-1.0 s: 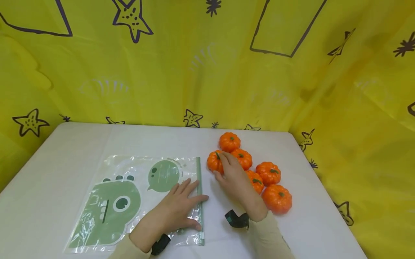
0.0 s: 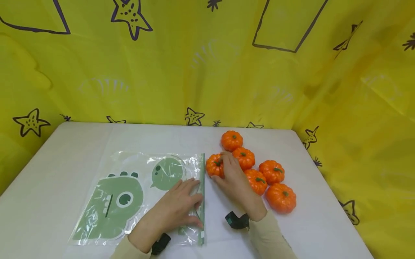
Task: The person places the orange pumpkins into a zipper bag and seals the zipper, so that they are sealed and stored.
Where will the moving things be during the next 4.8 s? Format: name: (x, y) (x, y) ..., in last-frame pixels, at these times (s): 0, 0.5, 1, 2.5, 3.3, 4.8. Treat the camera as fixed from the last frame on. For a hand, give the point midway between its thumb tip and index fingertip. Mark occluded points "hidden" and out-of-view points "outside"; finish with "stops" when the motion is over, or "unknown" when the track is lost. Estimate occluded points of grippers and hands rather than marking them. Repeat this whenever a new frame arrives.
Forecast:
clear zipper bag with green dinosaur print: (147, 196) (144, 196) (145, 197) (152, 189) (152, 192) (153, 194)
small orange pumpkin: (217, 165) (216, 169) (217, 170) (213, 175) (206, 173) (201, 173)
left hand: (200, 220) (201, 221) (205, 232) (209, 213) (214, 219) (211, 227)
right hand: (218, 168) (215, 169) (216, 170) (213, 174) (213, 175) (210, 173)

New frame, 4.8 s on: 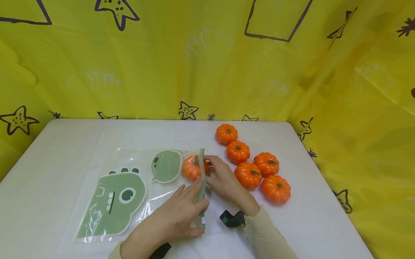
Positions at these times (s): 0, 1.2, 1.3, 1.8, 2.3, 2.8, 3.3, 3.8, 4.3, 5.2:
clear zipper bag with green dinosaur print: (147, 190) (152, 181) stops
small orange pumpkin: (195, 168) (190, 164) (190, 164) (189, 162) (186, 164) (184, 167) stops
small orange pumpkin: (248, 176) (248, 176) (248, 176) (248, 176) (248, 176) (248, 176) (247, 175) (245, 174) (237, 171) (224, 169)
left hand: (205, 222) (201, 201) (199, 200) (203, 199) (201, 201) (194, 187) (197, 169) (207, 190) (208, 211) (210, 214)
right hand: (204, 168) (207, 167) (207, 167) (204, 166) (206, 166) (220, 165) (239, 170) (240, 175) (234, 171) (225, 169)

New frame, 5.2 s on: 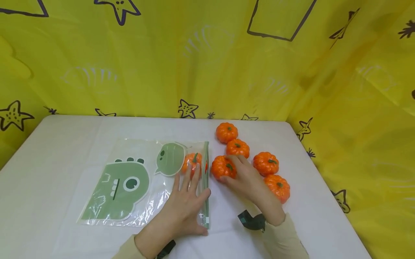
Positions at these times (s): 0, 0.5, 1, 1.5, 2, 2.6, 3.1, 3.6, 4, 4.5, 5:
small orange pumpkin: (224, 168) (216, 167) (211, 166) (203, 166) (196, 168) (194, 164) (191, 160) (187, 160) stops
right hand: (225, 168) (215, 166) (216, 167) (214, 169) (211, 170) (210, 178) (205, 175) (213, 168) (231, 154) (237, 150) (238, 154)

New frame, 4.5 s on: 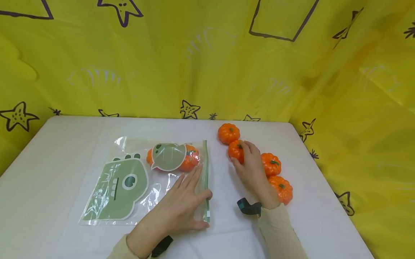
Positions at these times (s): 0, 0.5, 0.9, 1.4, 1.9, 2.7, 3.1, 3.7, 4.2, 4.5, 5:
small orange pumpkin: (239, 152) (238, 154) (235, 156) (233, 157) (233, 159) (221, 162) (214, 166) (210, 170) (205, 174) (207, 174) (201, 164)
right hand: (239, 151) (239, 154) (237, 156) (232, 157) (231, 158) (219, 163) (212, 165) (216, 170) (214, 173) (214, 173) (213, 168)

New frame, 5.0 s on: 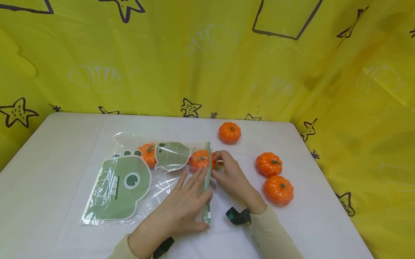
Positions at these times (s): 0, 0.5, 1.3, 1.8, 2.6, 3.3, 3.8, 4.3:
small orange pumpkin: (202, 162) (201, 162) (195, 158) (189, 155) stops
small orange pumpkin: (278, 190) (278, 190) (278, 190) (278, 190) (278, 190) (277, 191) (274, 191) (265, 190)
left hand: (211, 214) (209, 214) (208, 215) (207, 213) (211, 205) stops
right hand: (214, 166) (214, 173) (212, 168) (219, 167) (254, 171) (271, 182) (269, 189) (262, 188)

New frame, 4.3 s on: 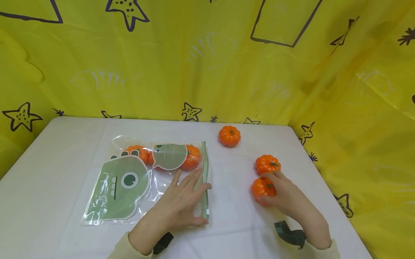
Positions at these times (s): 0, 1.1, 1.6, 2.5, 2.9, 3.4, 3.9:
small orange pumpkin: (265, 191) (227, 181) (218, 184) (211, 183) (208, 186) stops
left hand: (212, 204) (211, 203) (213, 202) (211, 194) (209, 193) (209, 193) (206, 186)
right hand: (262, 189) (228, 180) (222, 182) (218, 181) (214, 184) stops

